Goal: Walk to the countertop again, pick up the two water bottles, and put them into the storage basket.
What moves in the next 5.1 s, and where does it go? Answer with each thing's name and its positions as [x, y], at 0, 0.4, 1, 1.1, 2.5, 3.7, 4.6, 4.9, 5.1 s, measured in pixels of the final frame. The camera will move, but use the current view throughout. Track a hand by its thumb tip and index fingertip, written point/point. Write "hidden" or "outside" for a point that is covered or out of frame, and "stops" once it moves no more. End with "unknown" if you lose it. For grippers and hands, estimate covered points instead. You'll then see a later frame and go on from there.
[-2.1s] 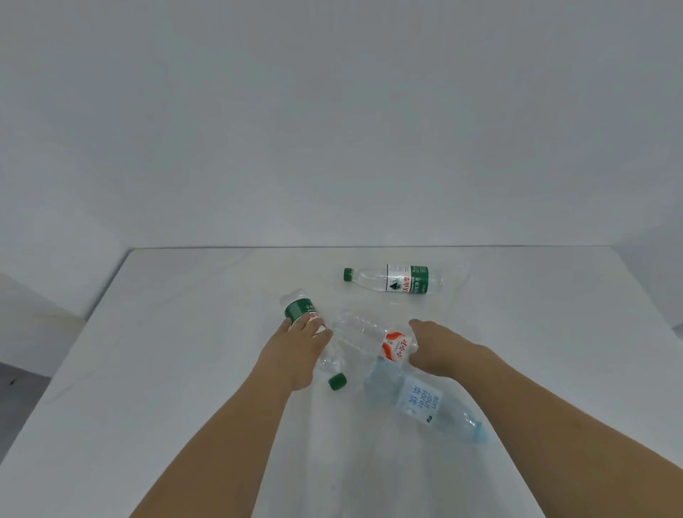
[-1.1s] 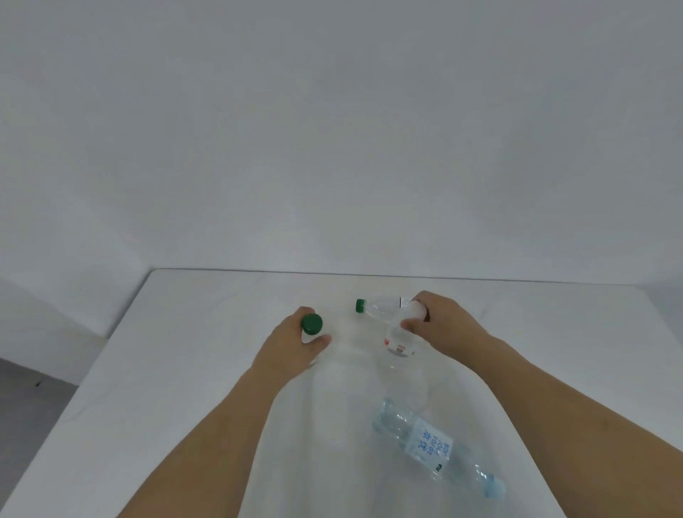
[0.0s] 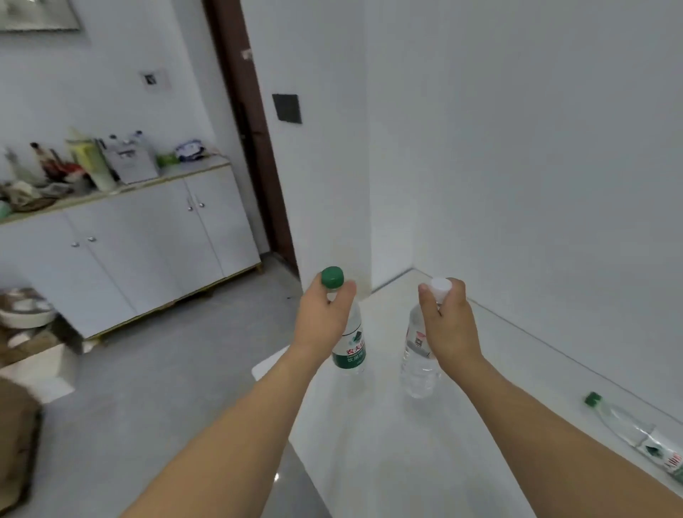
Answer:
green-capped water bottle with green label: [345, 326] [42, 388] outside outside [38, 187] [57, 137] [67, 102] [73, 102] [83, 113]
white-capped water bottle with red label: [425, 342] [193, 348] [79, 357] [74, 346] [107, 188] [101, 138] [90, 109] [98, 109] [100, 116]
left hand: [350, 282]/[346, 288] [28, 306]/[25, 323] outside outside [29, 150]/[26, 155] [46, 107]/[48, 113] [54, 73]/[50, 73] [64, 75]/[59, 76] [78, 90]/[71, 92]
right hand: [424, 283]/[436, 282] [155, 280]/[178, 277] [14, 289]/[43, 286] [9, 277]/[41, 275] [83, 149]/[94, 154] [85, 111]/[93, 116] [74, 90]/[83, 94] [85, 92]/[93, 95] [90, 104]/[95, 104]

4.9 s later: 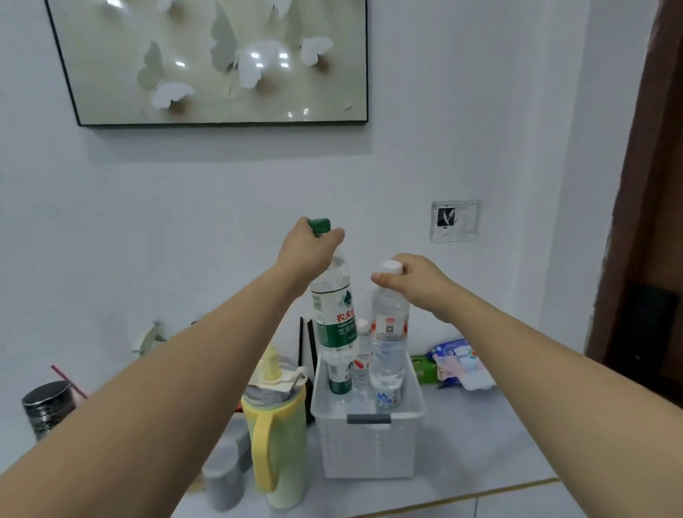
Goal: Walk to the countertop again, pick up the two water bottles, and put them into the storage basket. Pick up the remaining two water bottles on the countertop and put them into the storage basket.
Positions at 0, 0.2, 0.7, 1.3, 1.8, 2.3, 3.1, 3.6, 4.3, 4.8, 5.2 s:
green-capped water bottle with green label: [332, 297] [335, 311] [336, 357] [338, 379] [337, 381] [337, 381] hidden hidden hidden hidden hidden
white-capped water bottle with red label: [390, 328] [377, 327] [363, 355] [362, 369] [361, 370] [361, 370] hidden hidden hidden hidden hidden
left hand: [340, 226]/[325, 226] [346, 254]/[331, 255] [337, 329]/[333, 320] [338, 353]/[334, 347] [342, 300]/[334, 291] [381, 284]/[370, 269] outside unknown
right hand: [371, 273]/[383, 279] [360, 290]/[369, 288] [354, 337]/[355, 323] [353, 353]/[359, 340] [371, 314]/[379, 295] [441, 304]/[454, 286] outside unknown

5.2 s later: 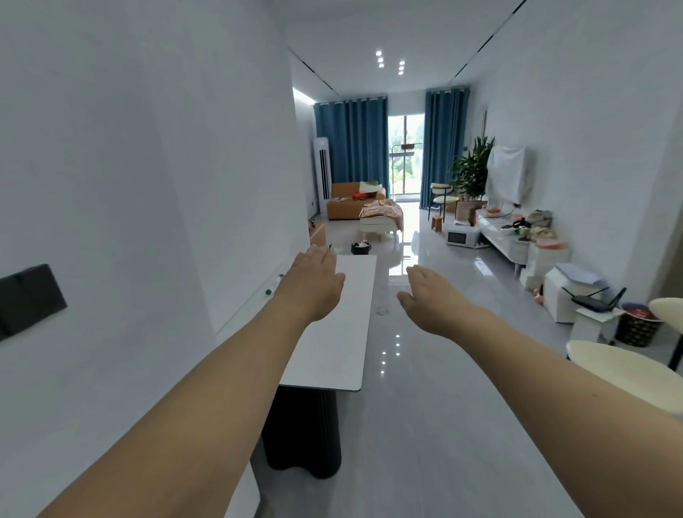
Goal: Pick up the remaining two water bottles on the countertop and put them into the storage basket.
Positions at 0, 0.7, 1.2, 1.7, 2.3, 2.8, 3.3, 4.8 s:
left hand: [339, 272]/[329, 247] [355, 230]/[349, 221] [376, 213]/[372, 207] [402, 198]/[397, 193] [396, 188]/[393, 184] [398, 190]/[395, 186] [408, 183]/[405, 181] [323, 193]/[313, 191]
right hand: [399, 292]/[408, 272] [396, 239]/[403, 230] [410, 220]/[415, 212] [431, 204]/[435, 199] [421, 194]/[425, 191] [421, 192]/[425, 188] [431, 187]/[434, 185] [338, 195]/[332, 192]

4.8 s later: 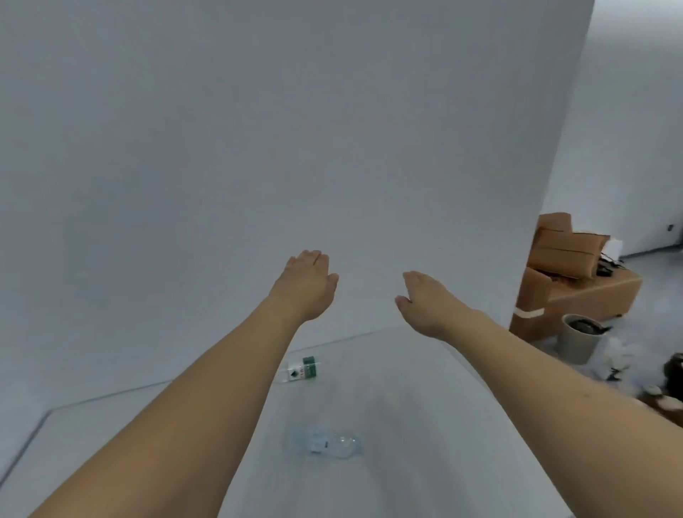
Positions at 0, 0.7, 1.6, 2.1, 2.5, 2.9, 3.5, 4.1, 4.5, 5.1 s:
green-capped water bottle with green label: [295, 372] [295, 372] [295, 372] [288, 378] [276, 381] [291, 380] [289, 381] [276, 381] [239, 366] outside
pale blue water bottle: [323, 443] [323, 443] [323, 443] [323, 443] [316, 443] [316, 418] [317, 408] [316, 387] [293, 358] [33, 464]
left hand: [332, 272]/[321, 253] [235, 306]/[224, 293] [274, 357]/[279, 375] [275, 362]/[271, 379] [282, 364]/[265, 361] [300, 370]/[287, 356] [300, 371]/[286, 359] [285, 367]/[271, 360] [252, 348]/[233, 343] outside
right hand: [399, 294]/[409, 273] [300, 312]/[307, 293] [301, 403]/[311, 395] [322, 408]/[334, 407] [327, 453]/[337, 434] [326, 424]/[337, 417] [317, 379]/[327, 386] [309, 364]/[320, 361] [283, 327]/[287, 335] outside

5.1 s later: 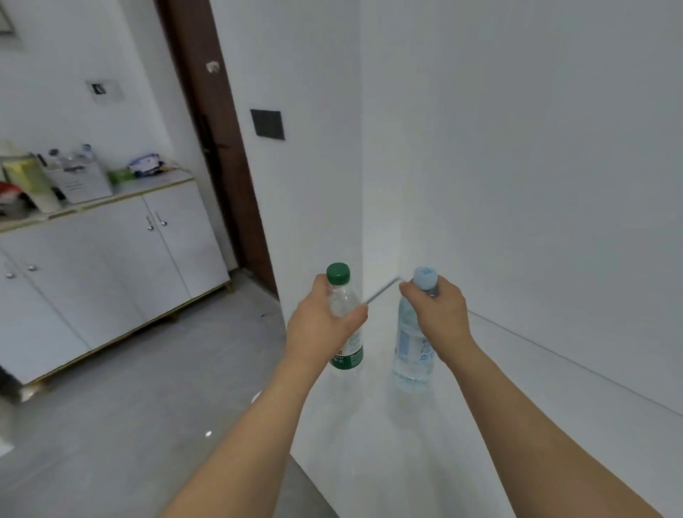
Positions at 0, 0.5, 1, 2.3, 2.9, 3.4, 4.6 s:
green-capped water bottle with green label: [344, 319] [81, 372] outside [10, 177] [20, 136] [21, 113] [58, 165]
pale blue water bottle: [417, 332] [189, 347] [117, 321] [78, 184] [74, 154] [64, 125] [79, 170]
left hand: [365, 306]/[341, 290] [115, 343]/[79, 338] [26, 316]/outside [23, 163]/[4, 160] [27, 124]/[14, 127] [22, 98]/[11, 97] [65, 161]/[56, 158]
right hand: [404, 285]/[408, 293] [149, 302]/[168, 312] [70, 279]/[93, 287] [50, 154]/[61, 162] [52, 126]/[58, 133] [46, 98]/[54, 100] [64, 155]/[69, 156]

